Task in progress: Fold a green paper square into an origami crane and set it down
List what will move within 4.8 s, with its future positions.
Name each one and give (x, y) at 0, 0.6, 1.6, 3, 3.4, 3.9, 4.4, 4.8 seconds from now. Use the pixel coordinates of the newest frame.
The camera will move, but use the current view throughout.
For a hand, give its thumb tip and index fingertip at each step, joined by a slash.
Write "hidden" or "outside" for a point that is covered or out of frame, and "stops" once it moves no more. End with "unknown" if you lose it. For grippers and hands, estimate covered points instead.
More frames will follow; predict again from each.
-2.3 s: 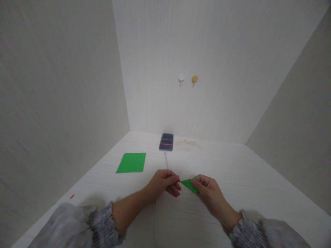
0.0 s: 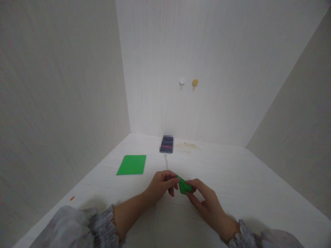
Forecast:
folded green origami paper: (185, 186) (185, 184) (185, 190) (186, 184) (186, 181) (188, 187) (184, 197) (183, 200)
left hand: (180, 179)/(178, 182) (184, 187)/(180, 181) (185, 188)/(186, 181) (185, 197)/(184, 195) (181, 190)/(180, 191) (185, 198)/(187, 195) (182, 198)/(182, 184) (179, 191)/(181, 190)
right hand: (189, 193)/(185, 185) (188, 192)/(183, 186) (190, 192)/(183, 188) (195, 194)/(189, 194) (202, 187)/(197, 188) (189, 185)/(187, 185) (184, 192)/(185, 192) (188, 193)/(186, 194)

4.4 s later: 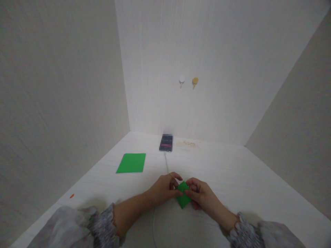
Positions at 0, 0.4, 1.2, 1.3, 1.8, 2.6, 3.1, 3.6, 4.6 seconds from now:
folded green origami paper: (183, 195) (182, 198) (183, 200) (183, 201) (183, 202) (183, 204) (183, 205) stops
left hand: (181, 196)/(182, 182) (178, 189)/(180, 188) (175, 193)/(183, 194) (175, 193)/(183, 195) (176, 196)/(181, 195) (176, 196)/(180, 199) (177, 199)/(184, 200) (174, 206)/(177, 204) (173, 205)/(177, 203)
right hand: (183, 190)/(184, 190) (187, 191)/(186, 192) (190, 193)/(186, 197) (190, 194)/(185, 197) (189, 196)/(186, 197) (190, 198)/(186, 201) (195, 203)/(190, 207) (195, 204)/(190, 209) (193, 204)/(184, 205)

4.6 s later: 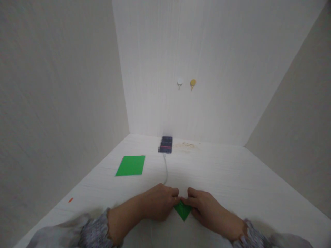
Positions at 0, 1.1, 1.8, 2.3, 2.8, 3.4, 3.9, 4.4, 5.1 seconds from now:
folded green origami paper: (184, 209) (185, 210) (182, 207) (182, 208) (185, 197) (182, 191) (182, 193) stops
left hand: (171, 208)/(176, 206) (177, 208)/(179, 207) (172, 202)/(173, 203) (178, 204)/(182, 201) (184, 194)/(182, 195) (182, 181)/(181, 188) (182, 184)/(179, 182) (183, 192)/(183, 189) (181, 195)/(184, 188)
right hand: (192, 207)/(183, 207) (196, 206)/(192, 210) (196, 207)/(190, 209) (186, 198)/(185, 203) (187, 184)/(188, 190) (184, 196)/(183, 187) (184, 201)/(187, 194) (185, 201)/(187, 200) (187, 201)/(188, 198)

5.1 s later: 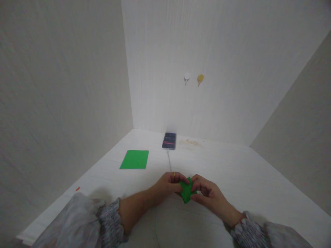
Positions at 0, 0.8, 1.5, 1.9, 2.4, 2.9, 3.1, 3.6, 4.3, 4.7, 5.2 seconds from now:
folded green origami paper: (187, 190) (185, 190) (188, 197) (188, 192) (187, 187) (188, 187) (189, 189) (190, 189) (190, 192) (191, 189) (189, 187)
left hand: (186, 191)/(188, 184) (185, 184)/(188, 181) (190, 191)/(190, 189) (190, 200)/(191, 184) (190, 201)/(189, 182) (191, 202)/(190, 178) (190, 201)/(190, 179) (187, 191)/(188, 182) (190, 191)/(189, 184) (191, 191)/(187, 187) (187, 185)/(185, 177)
right hand: (191, 197)/(193, 194) (193, 195)/(188, 194) (195, 199)/(189, 200) (194, 193)/(193, 198) (194, 191)/(191, 192) (193, 186)/(191, 186) (193, 187)/(190, 186) (194, 184)/(190, 183) (197, 187)/(192, 188) (198, 187)/(193, 188) (193, 185)/(192, 182)

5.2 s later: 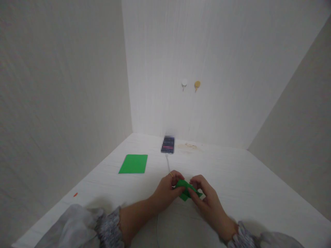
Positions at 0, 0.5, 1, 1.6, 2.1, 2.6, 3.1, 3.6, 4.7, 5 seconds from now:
folded green origami paper: (188, 190) (188, 190) (190, 193) (192, 196) (191, 196) (191, 199) stops
left hand: (185, 188)/(183, 181) (185, 186)/(186, 182) (187, 188)/(189, 185) (190, 195)/(188, 182) (188, 186)/(187, 185) (190, 192)/(188, 186) (191, 195)/(191, 191) (191, 194)/(190, 192) stops
right hand: (191, 188)/(190, 186) (191, 190)/(190, 190) (194, 190)/(190, 189) (194, 191)/(191, 192) (192, 189)/(189, 189) (194, 187)/(189, 188) (196, 186)/(193, 187) (197, 184)/(195, 186) (197, 182)/(196, 186) (190, 185)/(192, 191)

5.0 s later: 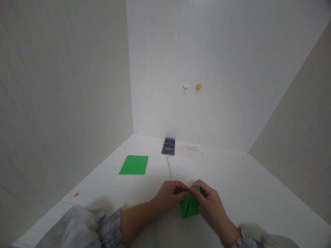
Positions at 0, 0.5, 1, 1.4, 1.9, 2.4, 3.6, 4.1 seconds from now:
left hand: (190, 195)/(190, 194) (190, 195)/(190, 194) (192, 202)/(191, 197) (192, 204)/(191, 198) (192, 206)/(191, 200) (191, 204)/(190, 199) (186, 194)/(183, 193) (186, 192)/(185, 196)
right hand: (190, 188)/(192, 194) (193, 186)/(193, 195) (192, 186)/(190, 195) (194, 186)/(190, 194) (199, 184)/(194, 189) (193, 187)/(194, 196) (193, 194)/(188, 193) (191, 192)/(188, 193)

